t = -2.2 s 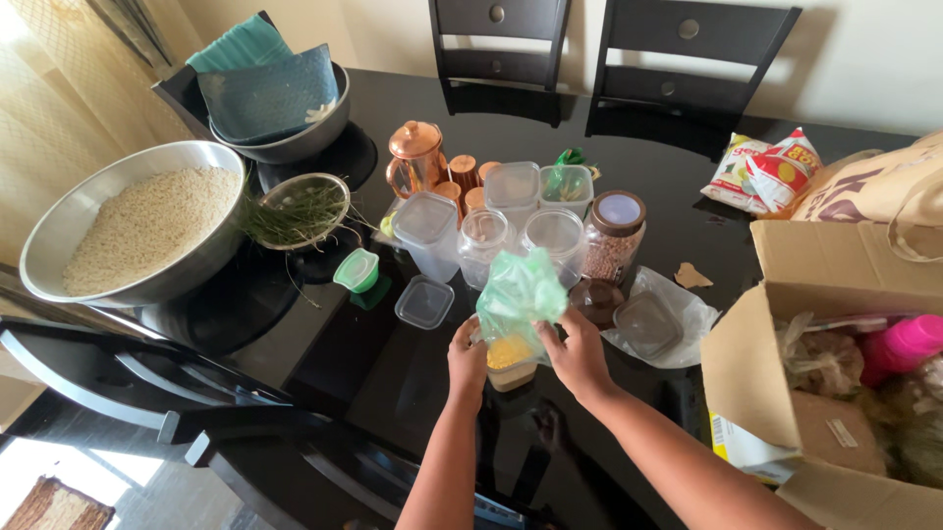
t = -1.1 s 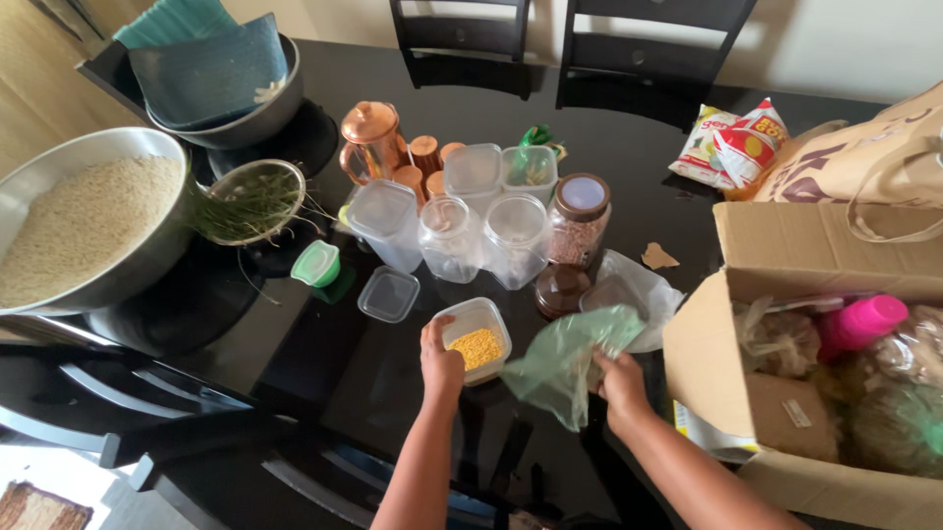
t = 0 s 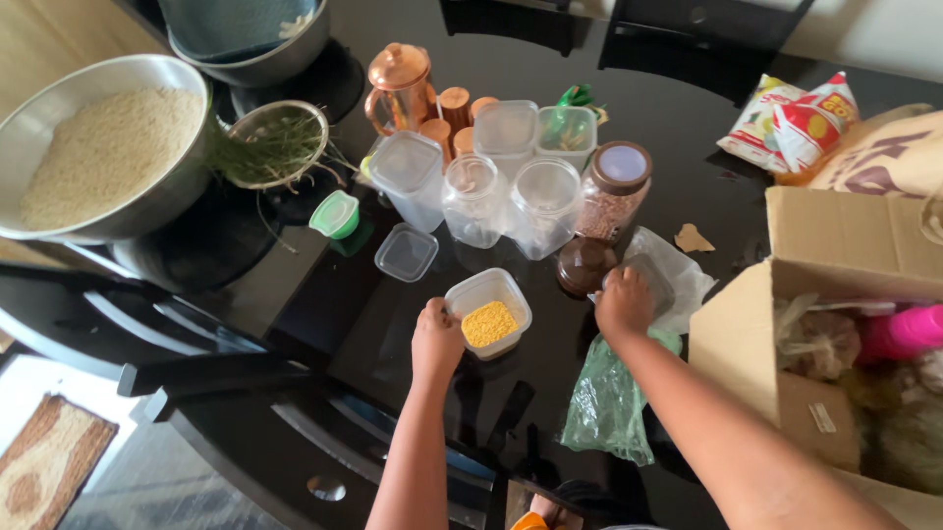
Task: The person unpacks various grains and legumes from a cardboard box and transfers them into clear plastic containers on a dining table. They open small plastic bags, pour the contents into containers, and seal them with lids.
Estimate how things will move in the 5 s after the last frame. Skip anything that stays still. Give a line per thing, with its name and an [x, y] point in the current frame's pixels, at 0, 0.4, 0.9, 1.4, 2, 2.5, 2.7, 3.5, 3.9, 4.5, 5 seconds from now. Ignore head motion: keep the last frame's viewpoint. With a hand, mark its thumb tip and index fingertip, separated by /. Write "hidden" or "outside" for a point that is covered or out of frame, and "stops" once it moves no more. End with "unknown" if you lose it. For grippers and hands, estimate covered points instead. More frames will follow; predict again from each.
clear container of yellow lentils: [488, 315] [489, 317] [496, 320] [513, 340] [524, 340] stops
clear square plastic lid: [644, 286] [633, 267] [630, 288] [589, 307] [447, 278] [472, 373] [474, 377] [481, 372] [483, 373] [484, 369] [455, 381]
left hand: [457, 313]/[445, 302] [457, 313]/[453, 296] [463, 308]/[463, 295] [481, 327]/[481, 308] [418, 280]/[412, 255] [487, 319]/[475, 347] [492, 318]/[482, 351] [492, 322]/[482, 334] [493, 320]/[487, 348] [484, 321]/[481, 348] [457, 359]/[454, 364]
right hand: [596, 293]/[611, 282] [632, 276]/[652, 272] [654, 290]/[669, 284] [636, 299]/[635, 288] [533, 312]/[529, 305] [511, 364]/[498, 358] [515, 364]/[496, 355] [522, 343]/[520, 338] [503, 334]/[510, 339] [520, 310]/[513, 316] [538, 300]/[522, 312]

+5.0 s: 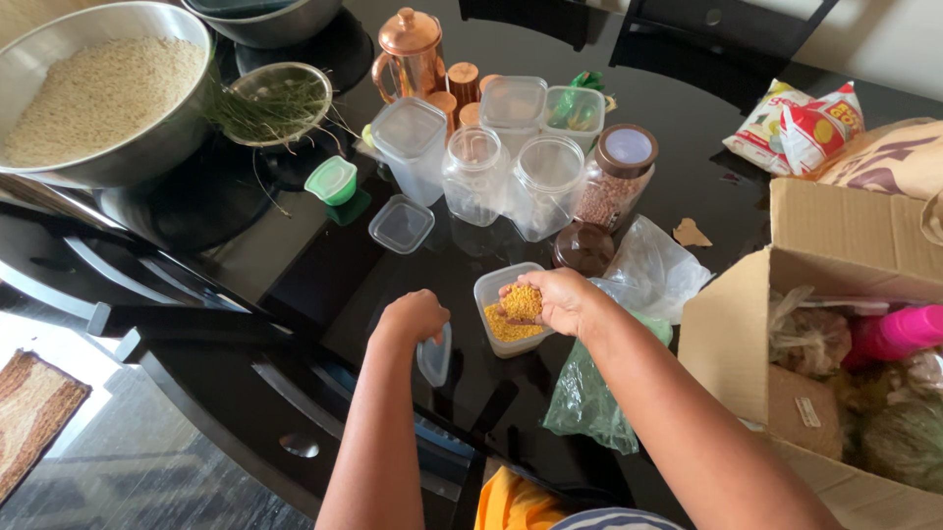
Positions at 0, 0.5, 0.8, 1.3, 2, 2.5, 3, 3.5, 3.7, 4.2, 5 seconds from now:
clear container of yellow lentils: [511, 312] [511, 312] [511, 312] [511, 312] [511, 312] [518, 312] [517, 312] [514, 308] [509, 303] [491, 280] [479, 273]
clear square plastic lid: [433, 352] [440, 346] [438, 345] [415, 258] [502, 254] [516, 298] [517, 302] [513, 304] [508, 300] [490, 277] [478, 270]
left hand: [437, 331]/[433, 335] [449, 313]/[446, 332] [449, 313]/[446, 333] [436, 266]/[429, 270] [469, 255]/[458, 226] [485, 296]/[480, 276] [484, 298]/[480, 277] [497, 319]/[480, 288] [483, 312]/[471, 280] [467, 281]/[453, 289] [464, 279]/[457, 300]
right hand: [522, 276]/[506, 287] [525, 271]/[507, 277] [518, 287]/[504, 282] [530, 308]/[498, 290] [552, 258]/[551, 249] [551, 285]/[552, 269] [548, 295]/[553, 278] [539, 296]/[540, 299] [534, 298]/[538, 295] [510, 285]/[531, 262] [452, 242]/[475, 236]

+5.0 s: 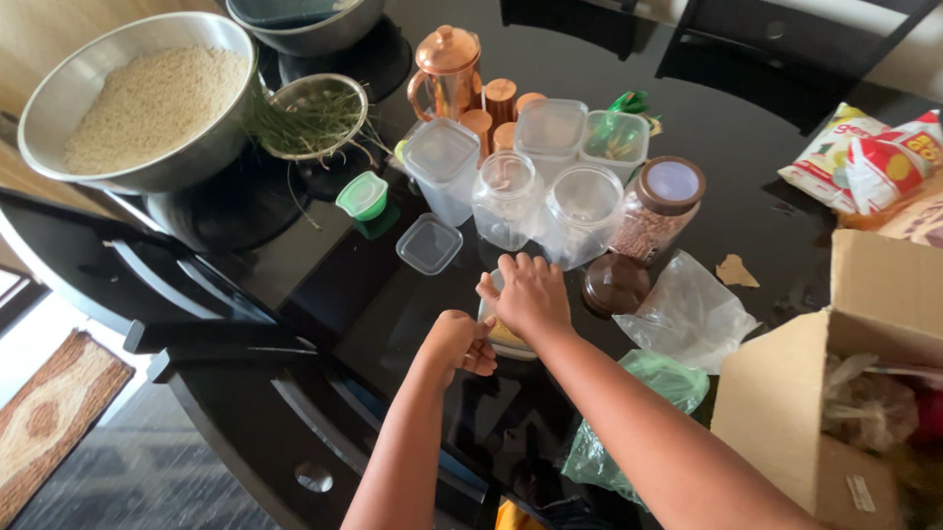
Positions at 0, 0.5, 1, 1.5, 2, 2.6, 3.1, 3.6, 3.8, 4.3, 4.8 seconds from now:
clear container of yellow lentils: [511, 319] [511, 318] [517, 318] [514, 319] [521, 334] [517, 340] [522, 339] [522, 333] [523, 332] [539, 333] [537, 328]
clear square plastic lid: [510, 309] [511, 310] [517, 313] [514, 314] [521, 329] [516, 331] [522, 333] [521, 328] [523, 327] [539, 328] [537, 322]
left hand: [495, 317]/[486, 340] [495, 320]/[487, 339] [495, 323]/[489, 338] [493, 326]/[486, 341] [506, 346]/[491, 364] [486, 277]/[477, 301] [496, 264]/[493, 296] [482, 260]/[480, 294] [486, 261]/[480, 295] [542, 306]/[521, 273] [532, 296]/[511, 295]
right hand: [484, 280]/[509, 273] [485, 275]/[504, 275] [483, 265]/[502, 276] [486, 265]/[506, 281] [478, 279]/[492, 288] [537, 295]/[563, 312] [535, 288]/[555, 318] [534, 281]/[552, 312] [535, 281]/[551, 313] [544, 282]/[551, 314] [565, 273]/[559, 310]

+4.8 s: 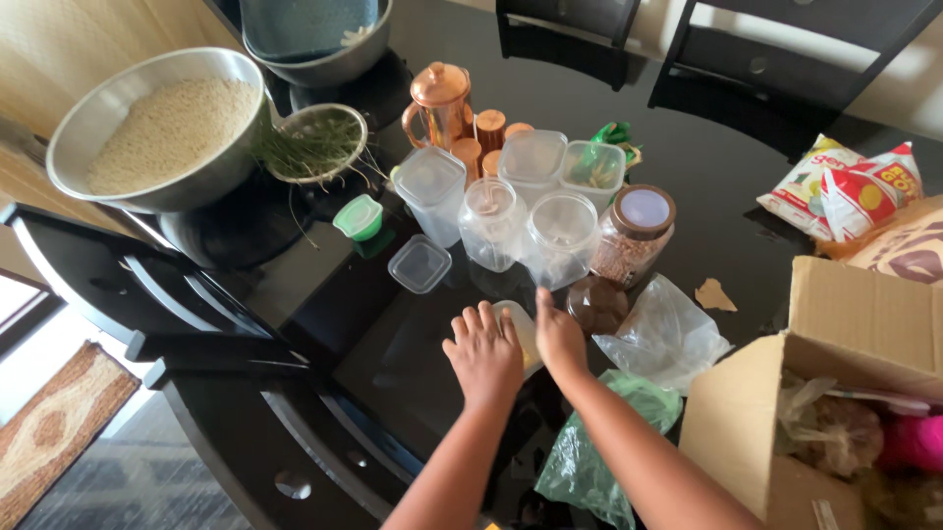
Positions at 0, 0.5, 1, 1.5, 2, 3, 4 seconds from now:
empty green plastic bag: [609, 443] [609, 443] [609, 443] [609, 443] [609, 443] [619, 455] [691, 328]
clear container of yellow lentils: [513, 344] [515, 358] [516, 355] [518, 355] [494, 360] [380, 312] [378, 305]
clear square plastic lid: [513, 339] [514, 352] [514, 352] [515, 351] [488, 355] [360, 302] [366, 296]
left hand: [506, 314]/[487, 312] [504, 300]/[488, 324] [506, 311]/[485, 334] [506, 311]/[485, 341] [472, 320]/[462, 354] [348, 318]/[369, 328] [549, 432]/[541, 427]
right hand: [541, 292]/[537, 327] [548, 328]/[548, 332] [547, 330]/[546, 333] [549, 327]/[549, 321] [518, 343]/[539, 332] [545, 410]/[566, 368] [634, 390]/[626, 353]

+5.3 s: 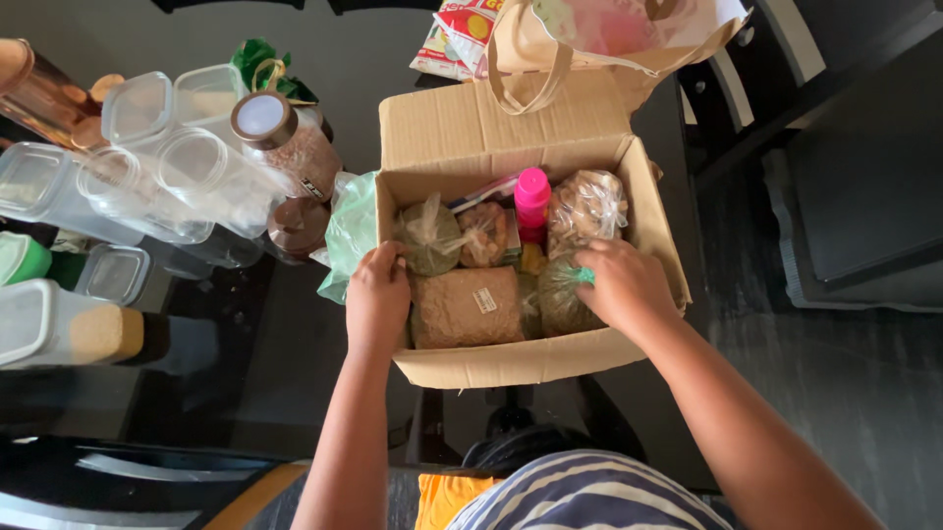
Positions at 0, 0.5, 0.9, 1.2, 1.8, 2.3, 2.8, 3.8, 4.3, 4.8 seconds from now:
green bag of pale beans: [572, 293] [598, 238] [681, 272] [729, 259] [577, 246] [484, 263] [487, 269] [604, 266] [596, 272] [615, 285]
left hand: [399, 260]/[401, 250] [400, 259]/[403, 248] [400, 259]/[404, 250] [403, 274]/[406, 251] [414, 276]/[418, 267] [427, 300]/[418, 268] [417, 304]/[416, 264] [410, 276]/[409, 275] stops
right hand: [583, 289]/[582, 268] [647, 234]/[642, 223] [730, 232]/[698, 216] [747, 213]/[723, 215] [581, 181]/[555, 188] [472, 185]/[455, 192] [486, 195]/[452, 201] [632, 231]/[631, 224] [603, 242]/[600, 242] [511, 282]/[513, 273]

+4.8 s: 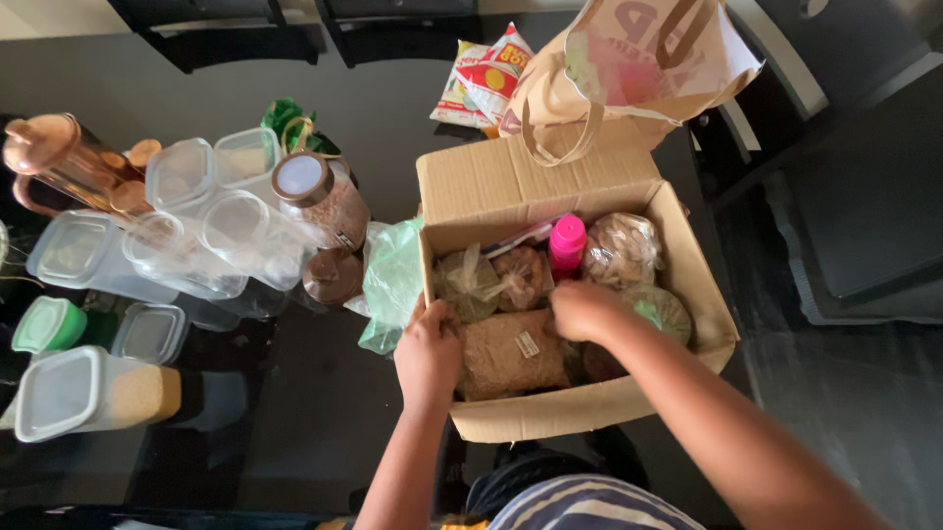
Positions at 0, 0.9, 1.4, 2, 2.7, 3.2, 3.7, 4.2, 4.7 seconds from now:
small knotted clear bag of green grains: [467, 284] [460, 275] [470, 274] [405, 277] [251, 387] [226, 393] [236, 372] [235, 367] [245, 379]
left hand: [449, 320]/[451, 322] [449, 324]/[451, 318] [447, 324]/[452, 295] [364, 344]/[368, 320] [284, 368]/[293, 346] [263, 355]/[279, 337] [253, 353]/[238, 332] [241, 358]/[232, 355] [255, 356]/[248, 365]
right hand: [550, 321]/[549, 312] [487, 294]/[492, 264] [477, 257]/[481, 247] [463, 213]/[444, 208] [236, 357]/[239, 347] [236, 359]/[221, 345] [267, 333]/[265, 329] [268, 337]/[273, 336] [267, 346]/[262, 347]

